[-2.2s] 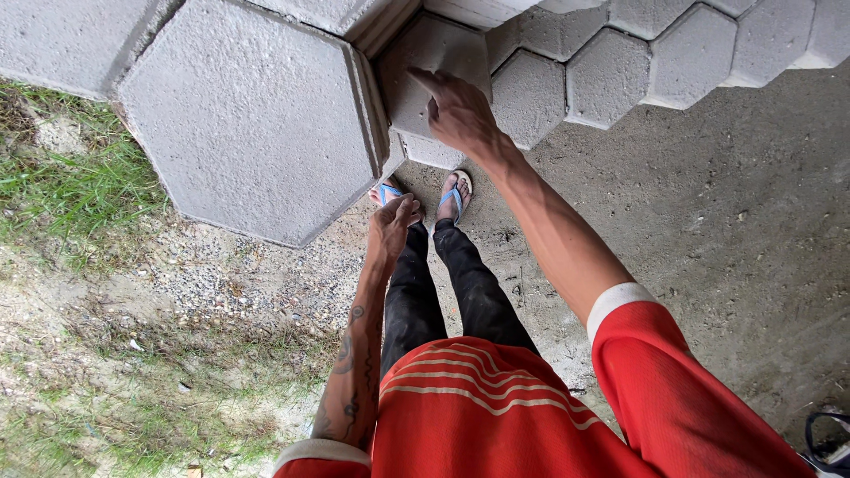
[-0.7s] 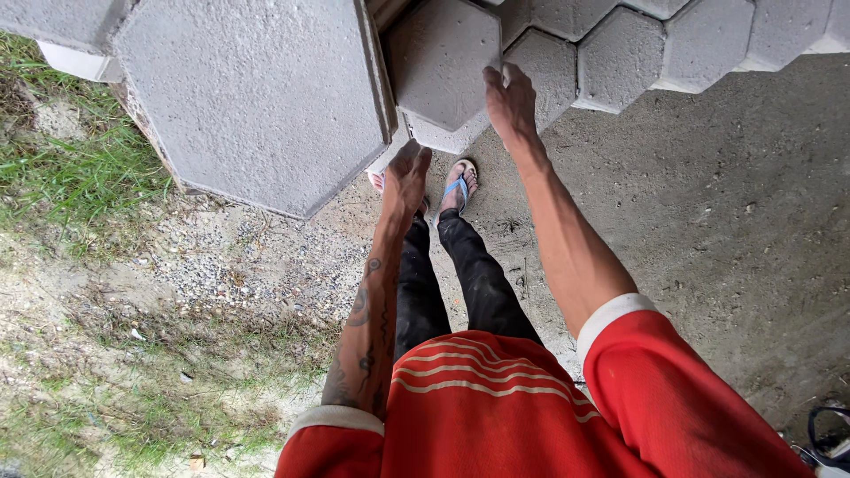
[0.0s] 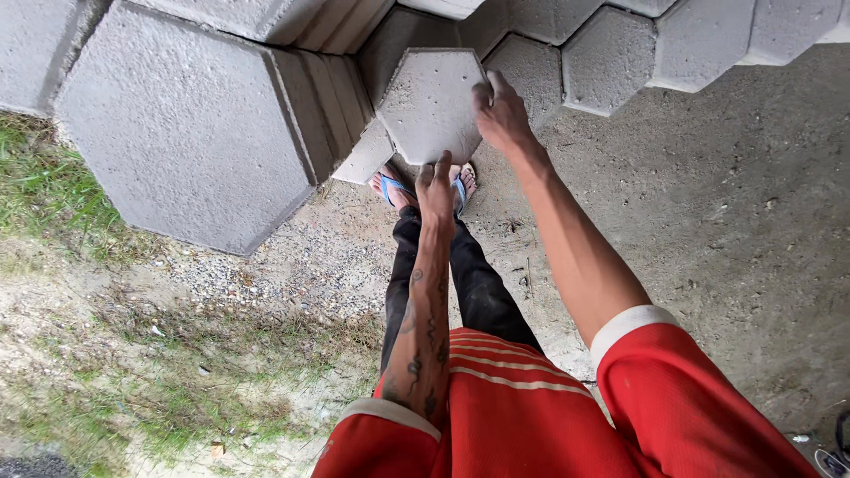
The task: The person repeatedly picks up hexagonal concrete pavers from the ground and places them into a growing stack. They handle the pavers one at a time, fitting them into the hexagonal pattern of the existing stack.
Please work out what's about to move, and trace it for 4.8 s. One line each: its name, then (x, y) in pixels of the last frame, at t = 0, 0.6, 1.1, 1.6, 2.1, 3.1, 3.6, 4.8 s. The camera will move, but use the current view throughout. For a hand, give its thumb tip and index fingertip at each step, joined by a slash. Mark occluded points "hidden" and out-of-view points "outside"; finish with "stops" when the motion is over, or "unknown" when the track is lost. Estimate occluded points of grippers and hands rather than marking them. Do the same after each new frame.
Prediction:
gray hexagonal concrete paver: (432, 105) (434, 110) (434, 112) (492, 271) outside hidden hidden hidden
left hand: (445, 154)/(448, 160) (426, 142)/(424, 149) (406, 130)/(380, 114) (431, 329)/(404, 269) outside unknown
right hand: (481, 87)/(480, 90) (463, 66)/(462, 76) (471, 73)/(477, 76) (576, 277)/(574, 241) outside unknown

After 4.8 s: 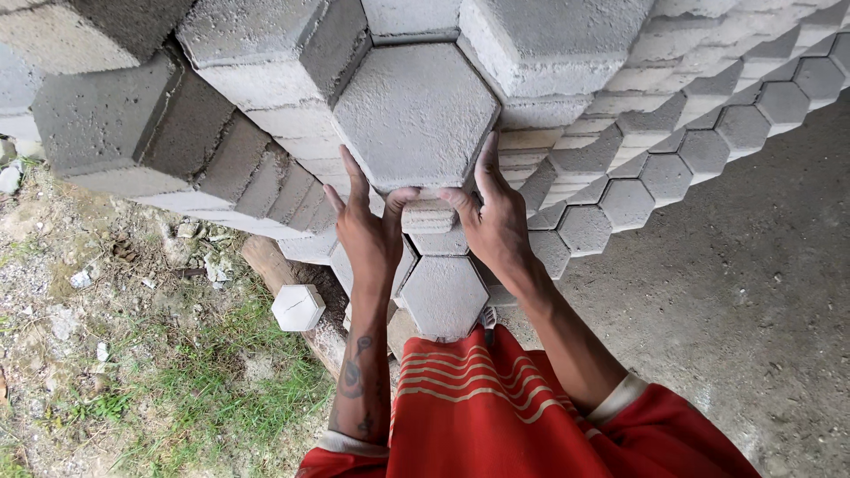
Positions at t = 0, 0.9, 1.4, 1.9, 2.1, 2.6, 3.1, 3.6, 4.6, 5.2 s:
gray hexagonal concrete paver: (491, 262) (491, 262) (491, 262) (491, 262) (491, 262) (491, 262) (491, 262) (491, 262) (499, 283) (515, 286)
left hand: (420, 190)/(342, 147) (425, 183)/(432, 157) (421, 175)/(427, 149) (502, 313)/(505, 293) (511, 325)/(512, 309) (533, 405)/(522, 387) (542, 379)/(529, 372) (534, 326)/(530, 323) (496, 305)/(479, 307) (514, 305)/(492, 312)
right hand: (445, 191)/(487, 135) (506, 197)/(482, 189) (534, 225)/(506, 216) (556, 281)/(539, 273) (569, 305)/(555, 297) (602, 393)/(589, 375) (596, 339)/(584, 327) (531, 273)/(531, 267) (530, 298)/(533, 293) (528, 269)/(528, 258)

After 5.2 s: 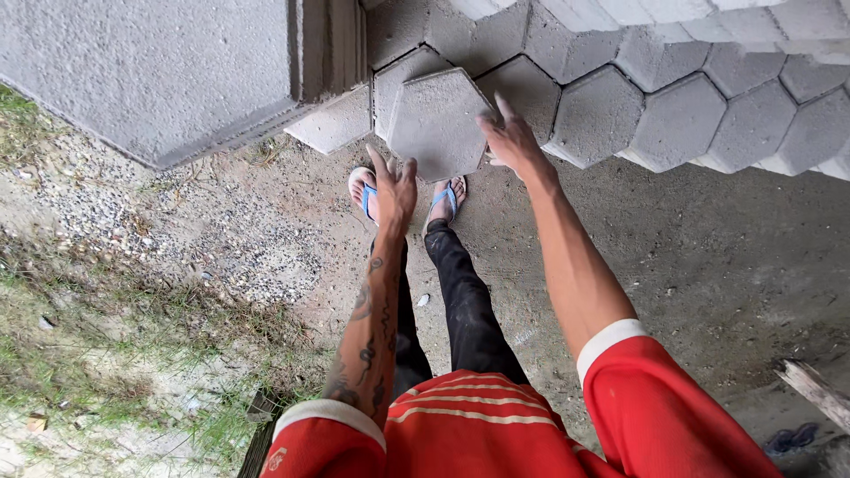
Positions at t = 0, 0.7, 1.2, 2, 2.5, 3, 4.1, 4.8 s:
gray hexagonal concrete paver: (438, 125) (439, 127) (464, 322) hidden hidden hidden hidden hidden
left hand: (415, 155)/(374, 142) (412, 143)/(384, 125) (410, 409)/(358, 333) unknown
right hand: (483, 112)/(499, 93) (475, 107)/(496, 105) (548, 376)/(561, 300) unknown

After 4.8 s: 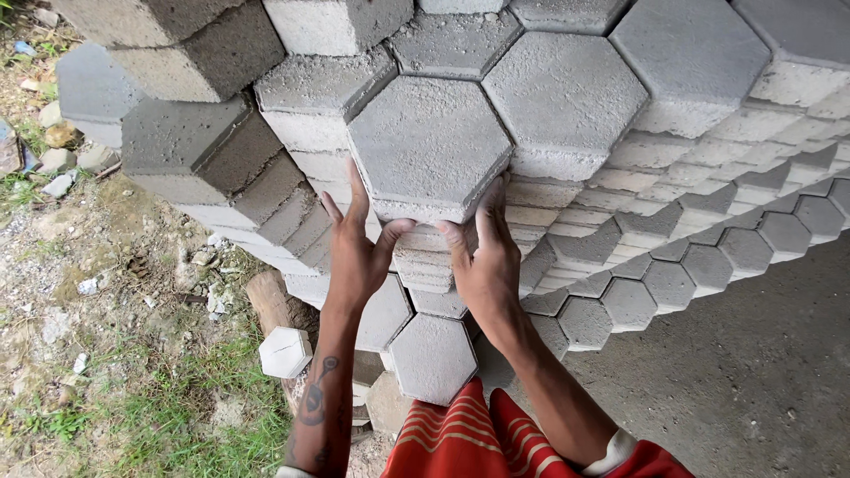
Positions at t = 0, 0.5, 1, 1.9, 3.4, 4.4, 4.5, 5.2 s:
gray hexagonal concrete paver: (433, 358) (433, 358) (433, 358) (424, 357) (425, 392) (411, 406) (394, 399) (330, 333)
left hand: (421, 228)/(353, 164) (418, 228)/(352, 174) (409, 364)/(385, 340) (415, 394)/(385, 375) (400, 412)/(389, 424) (377, 399)/(376, 373) (354, 396)/(355, 369) (293, 329)/(290, 317)
right hand: (445, 225)/(489, 182) (456, 241)/(485, 198) (468, 350)/(485, 325) (450, 360)/(469, 345) (449, 391)/(450, 408) (438, 412)/(461, 410) (424, 410)/(449, 403) (336, 337)/(375, 333)

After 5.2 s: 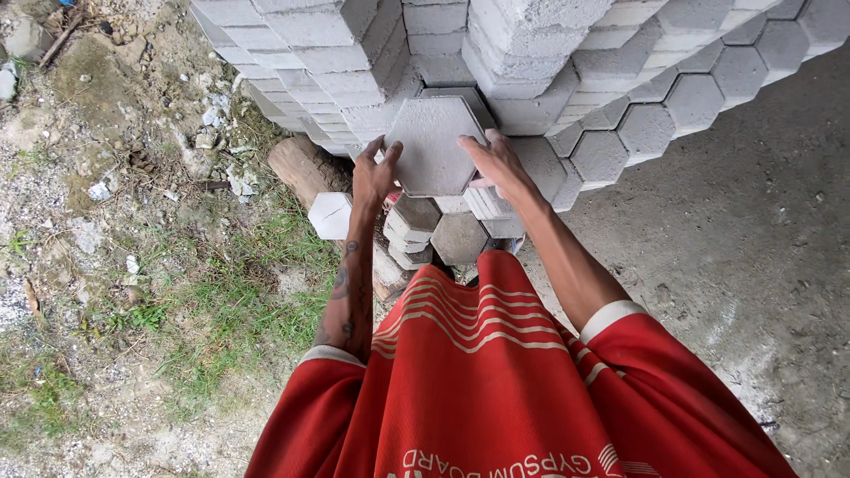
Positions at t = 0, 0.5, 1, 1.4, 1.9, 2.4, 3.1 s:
gray hexagonal concrete paver: (436, 145) (440, 138) (436, 89) (436, 86) (434, 92) (436, 89) (439, 82)
left hand: (398, 143)/(383, 137) (408, 158)/(409, 168) (408, 115)/(409, 120) (408, 107)/(410, 116) (404, 115)/(403, 114) (430, 141)/(407, 124) (460, 184)/(463, 190)
right hand: (461, 136)/(490, 134) (469, 141)/(482, 148) (474, 90)/(488, 99) (470, 94)/(479, 96) (477, 95)/(477, 106) (470, 118)/(479, 109) (571, 182)/(566, 177)

